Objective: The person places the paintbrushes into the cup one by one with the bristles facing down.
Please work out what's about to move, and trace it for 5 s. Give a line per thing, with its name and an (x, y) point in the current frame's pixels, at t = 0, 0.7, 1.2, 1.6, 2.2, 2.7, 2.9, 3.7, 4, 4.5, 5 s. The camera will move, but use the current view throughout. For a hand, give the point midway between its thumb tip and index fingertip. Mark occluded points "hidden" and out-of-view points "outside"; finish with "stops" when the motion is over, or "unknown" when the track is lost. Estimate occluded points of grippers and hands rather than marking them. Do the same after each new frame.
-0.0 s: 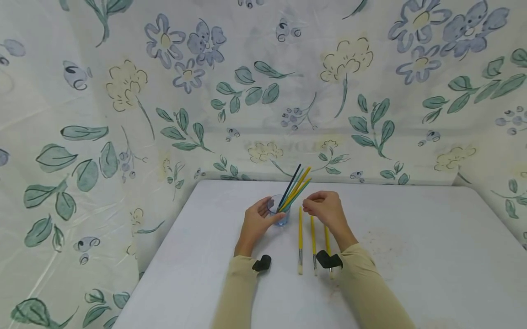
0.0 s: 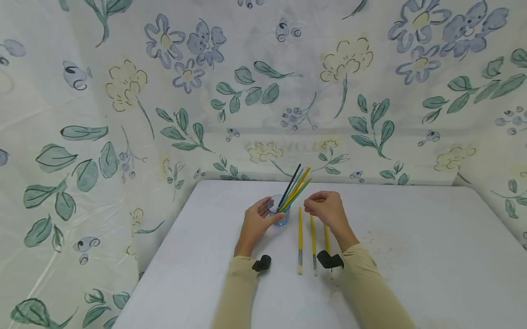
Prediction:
small yellow paintbrush: (328, 242) (328, 242) (328, 242) (328, 244) (330, 245) (330, 245) (329, 243) (324, 232) (323, 228) (320, 220) (317, 205)
right hand: (292, 200) (315, 213) (316, 221) (312, 226) (313, 231) (314, 232) (314, 229) (315, 217) (314, 216) (313, 211) (311, 196)

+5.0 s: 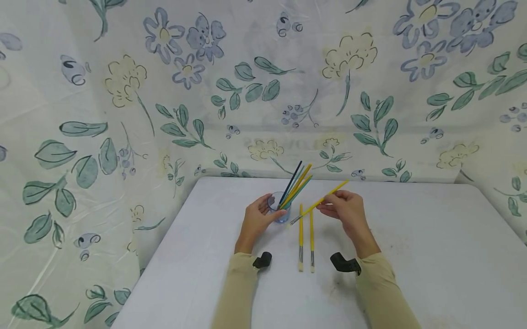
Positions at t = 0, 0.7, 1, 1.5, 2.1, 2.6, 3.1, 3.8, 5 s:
small yellow paintbrush: (318, 204) (309, 189) (306, 187) (302, 186) (299, 186) (296, 189) (295, 190) stops
right hand: (312, 194) (301, 180) (297, 179) (291, 180) (287, 182) (284, 184) (284, 187) (292, 194) (303, 211)

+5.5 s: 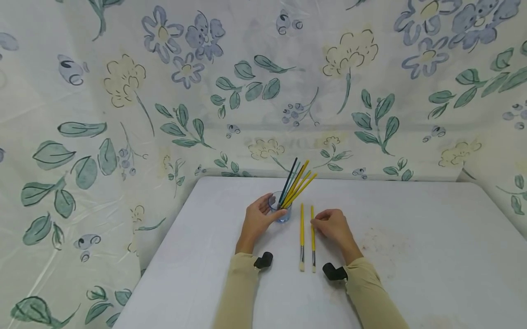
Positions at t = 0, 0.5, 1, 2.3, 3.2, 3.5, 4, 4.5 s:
medium yellow paintbrush: (313, 238) (313, 238) (317, 242) (319, 235) (314, 218) (314, 210) (312, 193) (309, 186)
right hand: (300, 220) (299, 225) (301, 229) (309, 220) (307, 206) (308, 200) (307, 185) (302, 178)

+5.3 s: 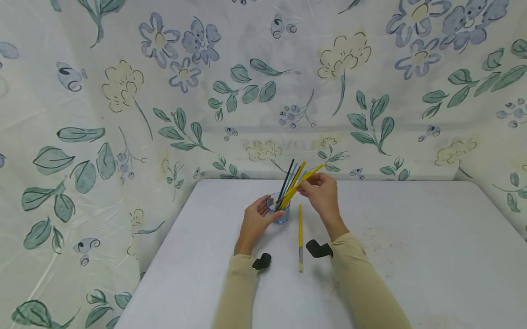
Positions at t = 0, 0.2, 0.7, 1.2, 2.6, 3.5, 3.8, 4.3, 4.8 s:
medium yellow paintbrush: (300, 185) (299, 184) (296, 187) (294, 189) (296, 202) stops
right hand: (289, 178) (287, 180) (284, 184) (282, 186) (285, 198) (294, 213) (293, 217) (287, 223) (288, 227)

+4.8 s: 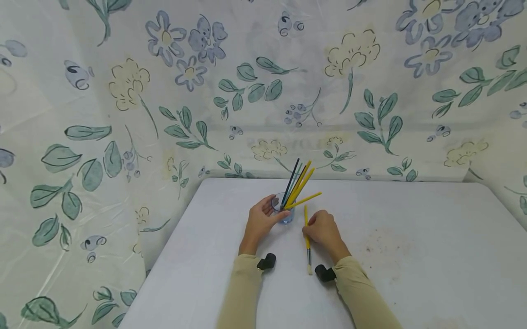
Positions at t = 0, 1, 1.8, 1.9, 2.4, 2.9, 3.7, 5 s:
large yellow paintbrush: (308, 240) (310, 243) (305, 232) (305, 231) (308, 220) (310, 207) (311, 188) (304, 185)
right hand: (293, 227) (293, 229) (296, 217) (297, 215) (300, 207) (302, 198) (301, 180) (291, 183)

